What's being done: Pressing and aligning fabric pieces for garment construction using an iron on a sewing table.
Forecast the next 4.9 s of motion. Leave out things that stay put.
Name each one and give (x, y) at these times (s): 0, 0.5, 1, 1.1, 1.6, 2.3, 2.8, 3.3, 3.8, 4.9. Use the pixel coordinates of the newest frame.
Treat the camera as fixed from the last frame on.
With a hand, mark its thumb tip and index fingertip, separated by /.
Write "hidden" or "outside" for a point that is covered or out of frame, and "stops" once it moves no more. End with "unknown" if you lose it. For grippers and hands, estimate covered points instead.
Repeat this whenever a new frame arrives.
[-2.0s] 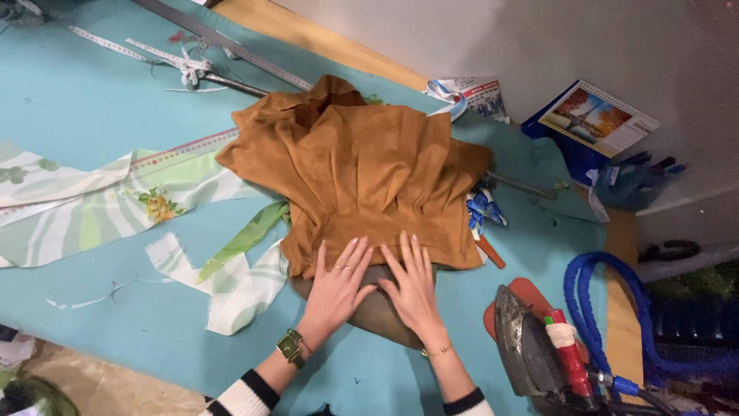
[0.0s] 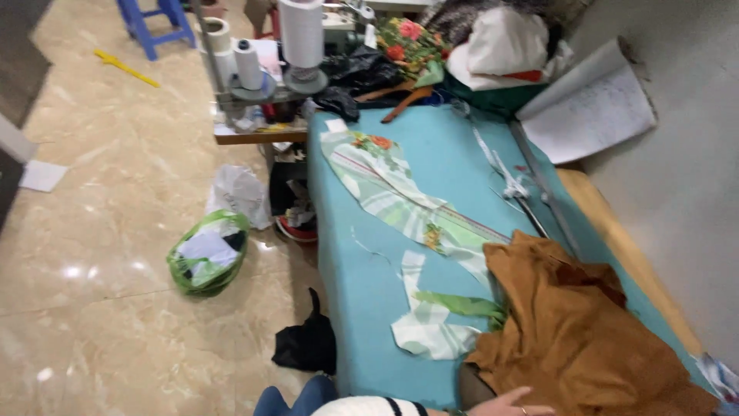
left hand: outside/(559, 414) outside outside outside outside outside outside outside outside outside/(521, 397)

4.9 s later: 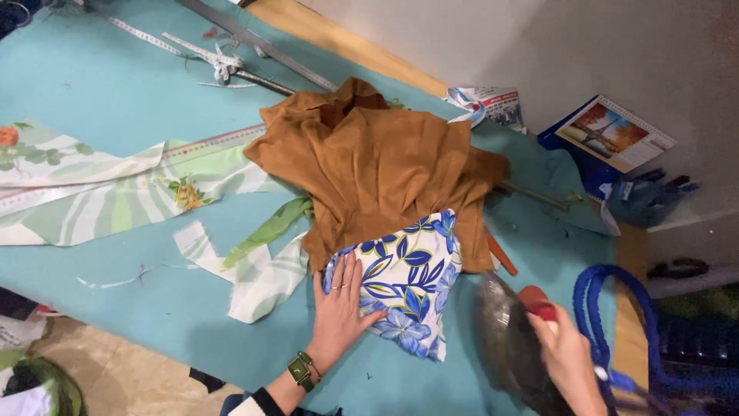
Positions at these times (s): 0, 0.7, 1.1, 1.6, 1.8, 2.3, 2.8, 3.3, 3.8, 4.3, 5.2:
blue and white floral cloth: (398, 283) (398, 283) (398, 283) (398, 283) (398, 283) (398, 283) (398, 283) (398, 283) (398, 283) (259, 193) (156, 175)
steam iron with red handle: (525, 341) (397, 260) (402, 256) (405, 257) (406, 259) (409, 259) (422, 269) (530, 384) (586, 402) (557, 359) (539, 340)
left hand: (389, 312)/(360, 261) (354, 295)/(342, 276) (332, 260)/(319, 252) (326, 256)/(320, 250) (326, 258)/(320, 250) (325, 260)/(321, 250) (326, 262)/(320, 251) (332, 265)/(324, 251) (369, 255)/(367, 254) (165, 148)/(174, 147) (404, 305)/(407, 258)
right hand: (529, 318)/(536, 309) (393, 282)/(411, 262) (392, 281)/(411, 261) (393, 274)/(419, 268) (390, 283)/(417, 266) (393, 272)/(419, 267) (397, 271)/(417, 266) (511, 340)/(524, 354) (582, 352)/(595, 368) (563, 323)/(581, 321) (400, 295)/(414, 254)

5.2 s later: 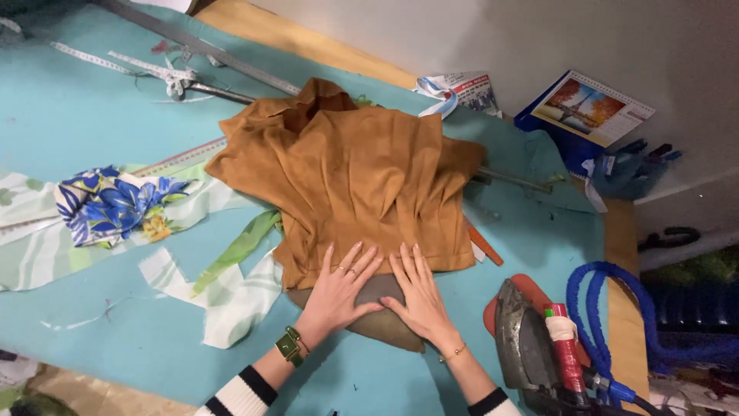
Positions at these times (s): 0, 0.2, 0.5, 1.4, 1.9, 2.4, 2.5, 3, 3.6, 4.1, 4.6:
blue and white floral cloth: (113, 205) (113, 205) (113, 205) (113, 205) (113, 205) (113, 205) (113, 205) (107, 195) (340, 335) (403, 321) (376, 294)
left hand: (384, 310)/(383, 260) (384, 308)/(386, 263) (390, 299)/(389, 258) (354, 301)/(331, 259) (350, 312)/(331, 267) (163, 255)/(146, 234) (87, 220)/(61, 208) (43, 192)/(56, 198) (284, 325)/(294, 319) (347, 297)/(346, 306) (312, 268)/(317, 262)
right hand: (381, 299)/(391, 255) (410, 277)/(418, 245) (421, 285)/(431, 253) (401, 273)/(410, 240) (343, 293)/(348, 251) (372, 294)/(384, 258) (365, 295)/(380, 261) (202, 325)/(210, 268) (389, 336)/(385, 322) (474, 297)/(470, 301) (434, 254)/(443, 238)

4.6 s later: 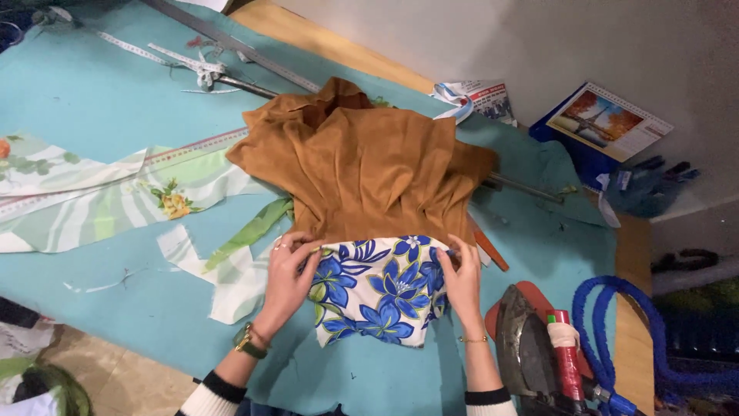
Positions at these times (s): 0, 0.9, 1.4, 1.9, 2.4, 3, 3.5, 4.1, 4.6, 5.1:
blue and white floral cloth: (379, 287) (383, 290) (416, 333) (414, 342) (382, 296) stops
steam iron with red handle: (539, 349) (539, 349) (539, 349) (539, 349) (539, 349) (540, 349) (470, 321) (384, 272) stops
left hand: (319, 254)/(324, 248) (395, 249)/(394, 231) (403, 341)/(387, 329) (344, 307)/(335, 312) (372, 273)/(373, 246) (361, 293)/(358, 252) (341, 294)/(339, 255) (319, 275)/(309, 264) (287, 235)/(294, 233) (288, 236)/(297, 233)
right hand: (439, 252)/(449, 237) (442, 254)/(445, 249) (483, 324)/(481, 327) (514, 306)/(511, 310) (393, 260)/(395, 236) (542, 330)/(572, 315) (468, 304)/(482, 283) (376, 277)/(399, 260) stops

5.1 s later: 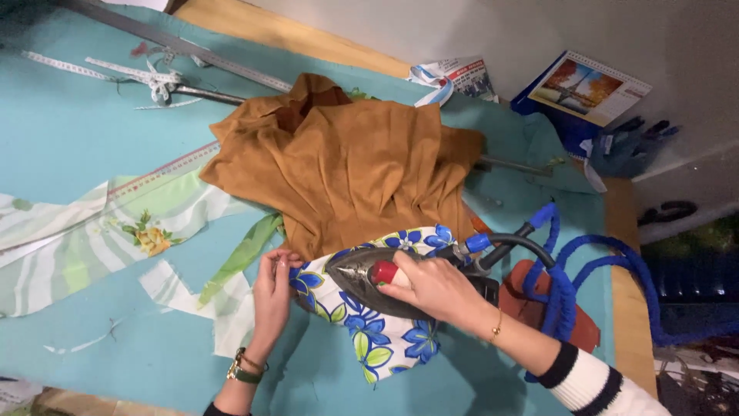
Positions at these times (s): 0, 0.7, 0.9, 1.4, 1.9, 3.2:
blue and white floral cloth: (379, 307) (379, 307) (379, 307) (391, 288) (137, 171) (120, 172)
steam iron with red handle: (390, 281) (509, 390) outside (574, 354) (554, 332) (548, 327)
left hand: (282, 260)/(290, 255) (327, 269)/(312, 259) (349, 268)/(335, 257) (335, 241)/(336, 243) (227, 230)/(195, 206) (323, 285)/(332, 265)
right hand: (383, 290)/(401, 271) (496, 362)/(507, 346) (592, 387)/(600, 383) (576, 319)/(586, 332) (556, 295)/(580, 286) (448, 261)/(439, 238)

